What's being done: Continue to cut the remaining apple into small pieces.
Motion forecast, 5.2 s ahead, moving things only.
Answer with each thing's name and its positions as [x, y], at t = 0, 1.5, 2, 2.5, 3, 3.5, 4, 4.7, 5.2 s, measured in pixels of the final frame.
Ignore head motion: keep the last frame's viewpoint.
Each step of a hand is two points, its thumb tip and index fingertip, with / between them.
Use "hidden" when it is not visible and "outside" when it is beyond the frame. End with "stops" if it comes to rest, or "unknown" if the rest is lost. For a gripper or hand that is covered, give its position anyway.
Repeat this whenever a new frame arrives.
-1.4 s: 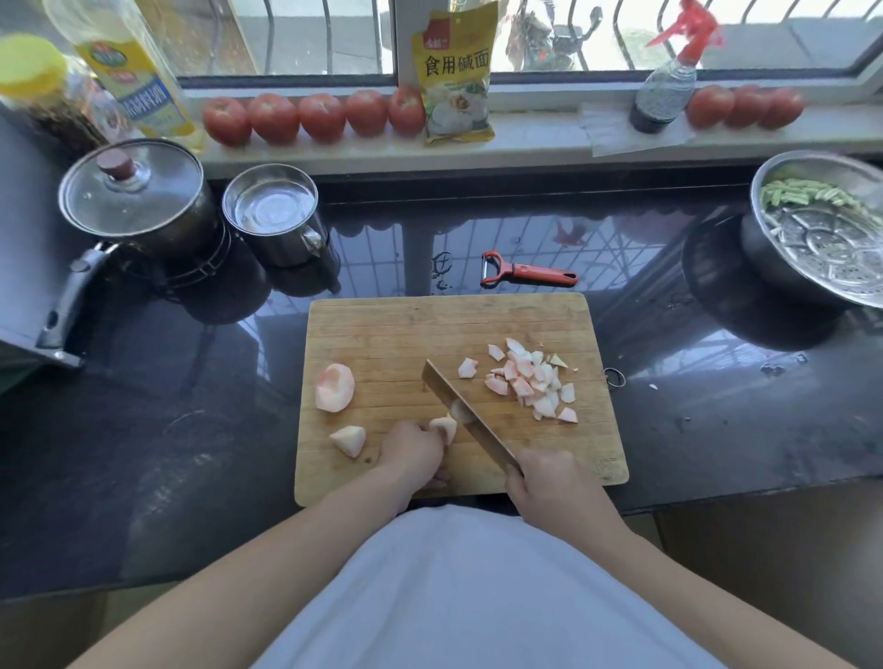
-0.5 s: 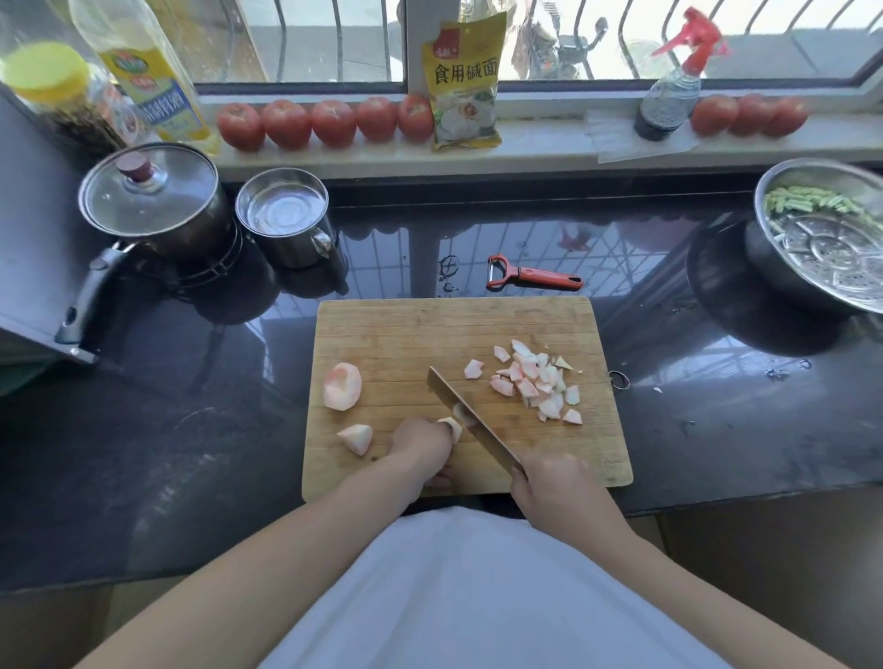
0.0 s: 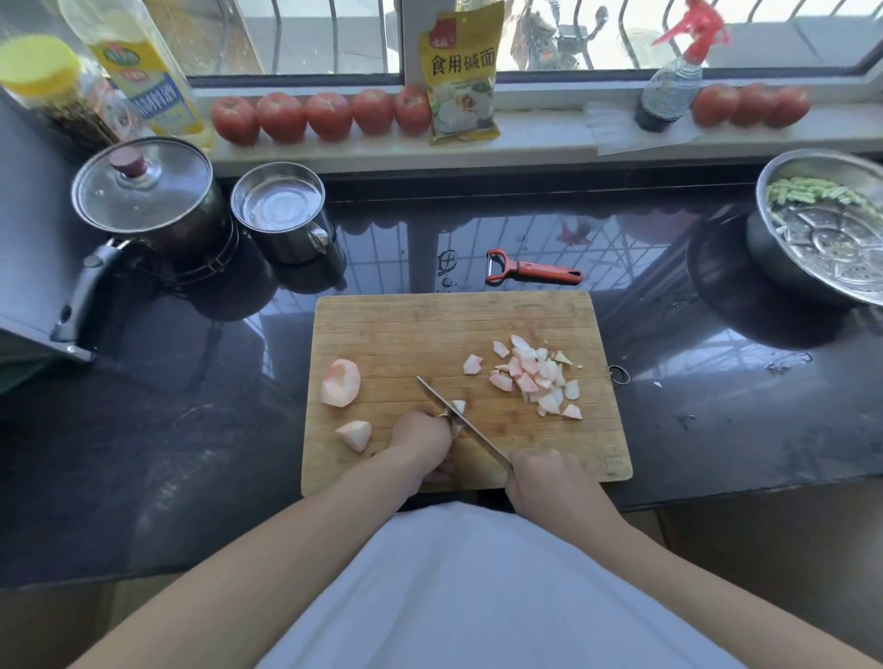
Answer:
steel cleaver: [468, 425] [470, 422] [468, 431] [470, 421] [479, 439] [484, 446] stops
left hand: [463, 418]/[449, 435] [452, 428]/[446, 437] [457, 428]/[450, 435] [443, 435]/[448, 439] [435, 432]/[446, 435] [429, 431]/[444, 432] [440, 435]/[448, 436] stops
right hand: [522, 467]/[527, 488] [514, 461]/[524, 481] [521, 472]/[527, 489] [509, 460]/[522, 481] [527, 473]/[532, 489] [535, 481]/[542, 493] [534, 485]/[542, 497] [537, 477]/[550, 496] [542, 484]/[548, 497]

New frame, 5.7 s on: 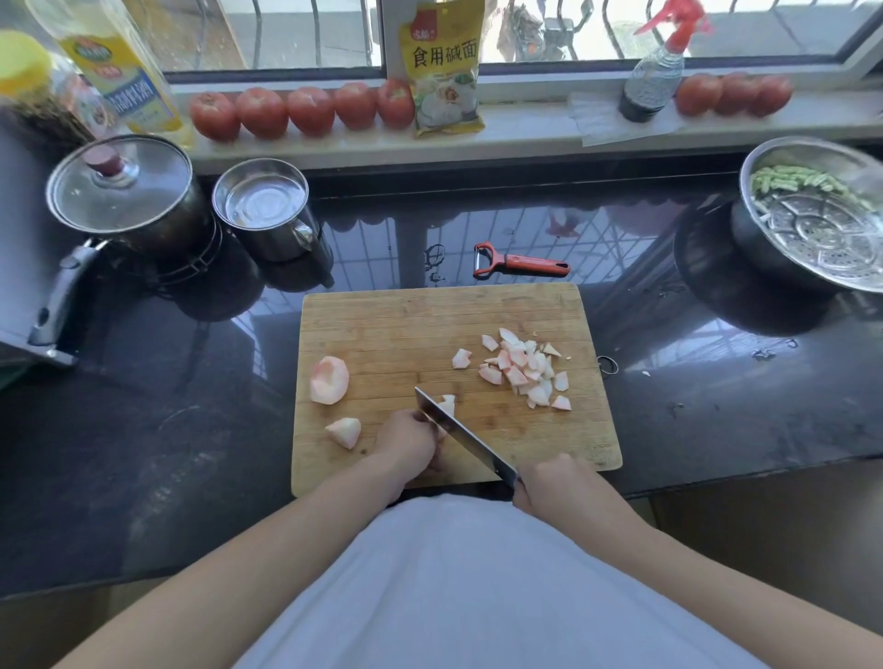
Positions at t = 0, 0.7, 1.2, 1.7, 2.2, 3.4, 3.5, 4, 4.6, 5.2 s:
steel cleaver: [468, 439] [451, 426] [445, 423] [502, 377] [524, 403] [480, 407] [476, 414] [478, 412] [485, 409] [472, 423]
small peeled apple wedge: [437, 425] [445, 408] [446, 406] hidden hidden hidden hidden hidden hidden hidden
small peeled apple wedge: [345, 432] [345, 432] [347, 431] [349, 430] hidden [423, 415] [431, 417] [432, 417] [438, 422] [444, 433]
left hand: [435, 423]/[451, 428] [427, 428]/[440, 427] [380, 413]/[393, 422] [346, 422]/[339, 410] [446, 371]/[466, 372] [417, 412]/[416, 413] [423, 420]/[422, 427] [428, 417]/[426, 392] [433, 413]/[420, 417] [450, 423]/[445, 460]
right hand: [527, 475]/[535, 494] [504, 462]/[507, 477] [492, 458]/[505, 474] [541, 411]/[548, 426] [612, 447]/[583, 410] [518, 458]/[530, 483] [515, 463]/[523, 485] [522, 459]/[533, 482] [524, 453]/[533, 478] [521, 461]/[531, 482]

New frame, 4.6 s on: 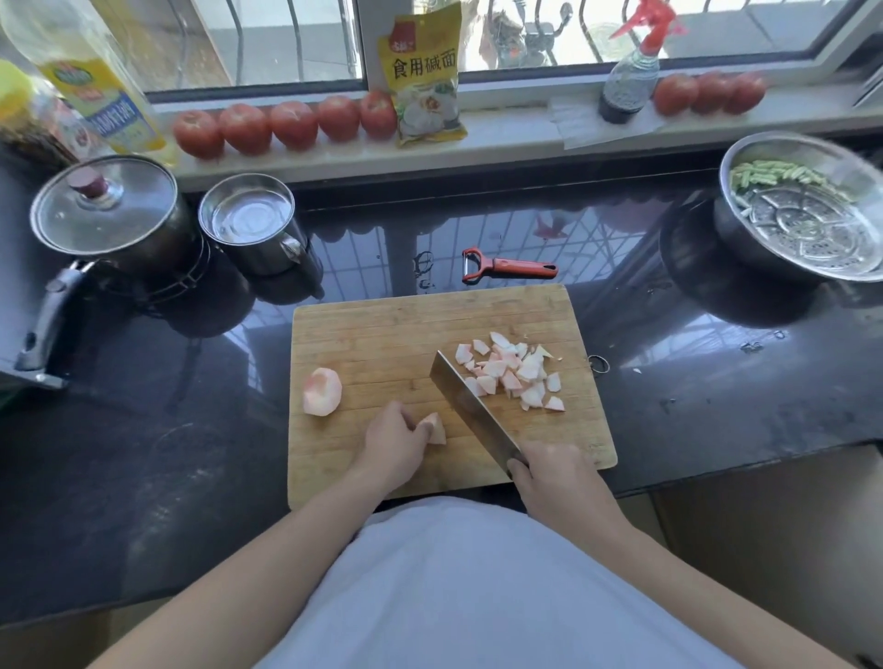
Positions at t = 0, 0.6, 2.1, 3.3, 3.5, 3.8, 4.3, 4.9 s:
steel cleaver: [477, 414] [465, 429] [457, 411] [457, 430] [457, 431] [442, 419] [458, 434] [454, 441]
left hand: [427, 420]/[415, 425] [444, 430]/[441, 467] [443, 428]/[440, 462] [439, 440]/[443, 467] [440, 442]/[442, 467] [445, 438]/[444, 467] [440, 440]/[446, 468] [436, 445]/[445, 473]
right hand: [518, 457]/[528, 481] [515, 464]/[526, 484] [500, 456]/[508, 474] [503, 468]/[517, 484] [509, 472]/[519, 486] [493, 458]/[495, 473] [506, 469]/[522, 489] [518, 482]/[515, 488]

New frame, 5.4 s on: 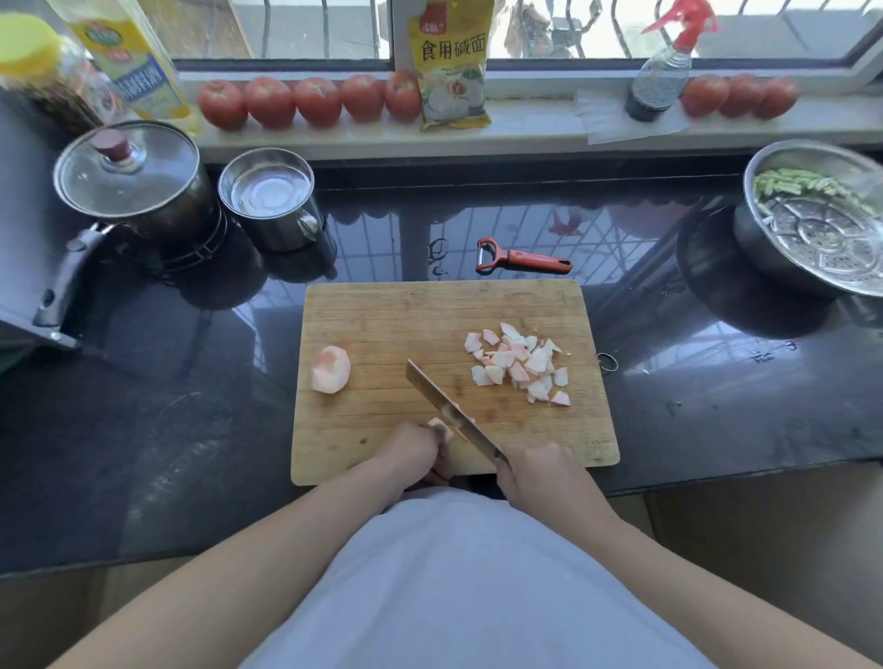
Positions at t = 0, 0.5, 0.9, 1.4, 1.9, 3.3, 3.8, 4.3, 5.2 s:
steel cleaver: [457, 414] [466, 432] [442, 412] [464, 431] [470, 439] [470, 438] [465, 437] [438, 420] [490, 396]
small peeled apple wedge: [440, 429] [442, 428] [442, 429] [443, 424] [445, 424] [445, 425] [446, 420] [449, 418] [417, 422]
left hand: [443, 430]/[449, 458] [443, 424]/[449, 458] [439, 428]/[450, 460] [446, 426]/[451, 457] [440, 427]/[451, 454] [431, 430]/[446, 451] [438, 428]/[447, 452] [434, 433]/[442, 455] [403, 412]/[403, 418]
right hand: [509, 455]/[517, 473] [520, 474]/[527, 486] [491, 450]/[497, 464] [518, 474]/[524, 487] [525, 478]/[530, 487] [524, 479]/[531, 489] [518, 479]/[528, 493] [499, 458]/[503, 473] [528, 436]/[536, 464]

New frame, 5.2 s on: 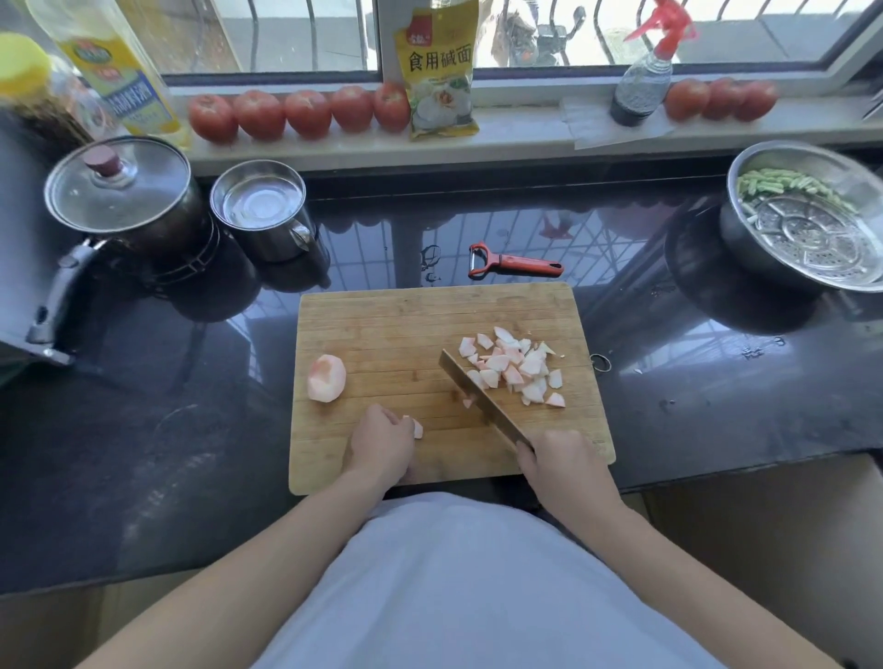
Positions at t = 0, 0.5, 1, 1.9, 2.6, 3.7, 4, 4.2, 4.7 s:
steel cleaver: [486, 400] [526, 380] [544, 399] [532, 410] [462, 419] [437, 420] [440, 418] [436, 409] [438, 417]
large peeled apple chunk: [326, 378] [326, 378] [326, 378] [326, 378] [326, 378] [419, 426] stops
left hand: [399, 419]/[399, 425] [444, 398]/[450, 385] [491, 384]/[517, 388] [509, 419]/[538, 405] [294, 375]/[296, 374] [416, 412]/[398, 425] stops
right hand: [524, 439]/[533, 466] [566, 417]/[574, 434] [618, 429]/[594, 418] [583, 429]/[564, 428] [505, 457]/[512, 470] [498, 470]/[498, 463] [500, 464]/[499, 460] [497, 457]/[493, 460] [503, 460]/[499, 464]

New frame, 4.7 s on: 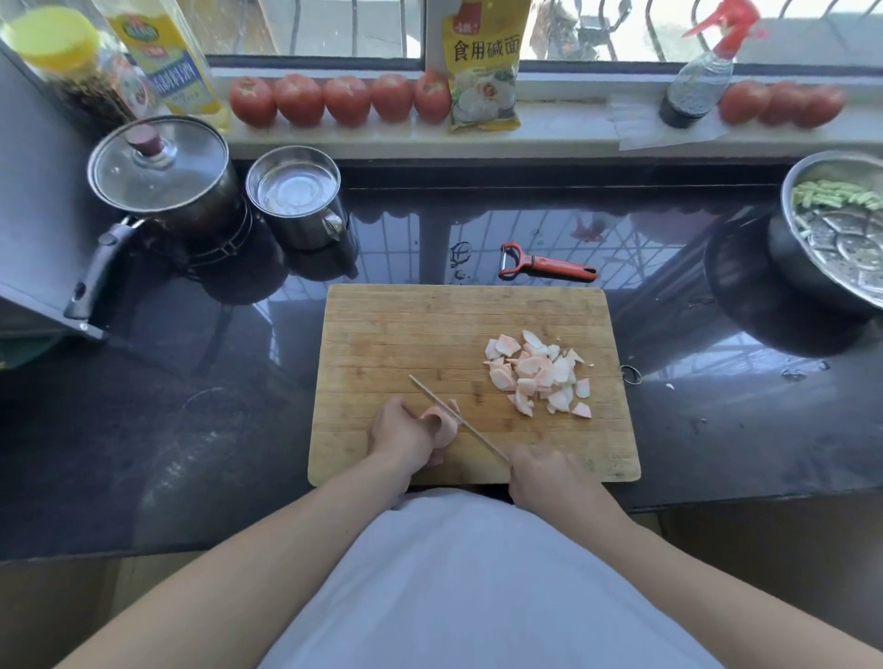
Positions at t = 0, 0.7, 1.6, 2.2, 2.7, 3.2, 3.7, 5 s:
steel cleaver: [461, 419] [446, 398] [439, 416] [460, 426] [429, 408] [497, 395] [472, 425] [463, 425]
left hand: [440, 411]/[421, 421] [441, 407]/[419, 409] [452, 415]/[443, 412] [451, 410]/[428, 420] [453, 416]/[450, 414] [438, 405]/[431, 416] stops
right hand: [526, 469]/[522, 473] [505, 449]/[492, 452] [502, 456]/[496, 462] [521, 470]/[527, 483] [495, 456]/[489, 460] [536, 448]/[535, 465] [534, 479]/[534, 493] [526, 474]/[522, 484]

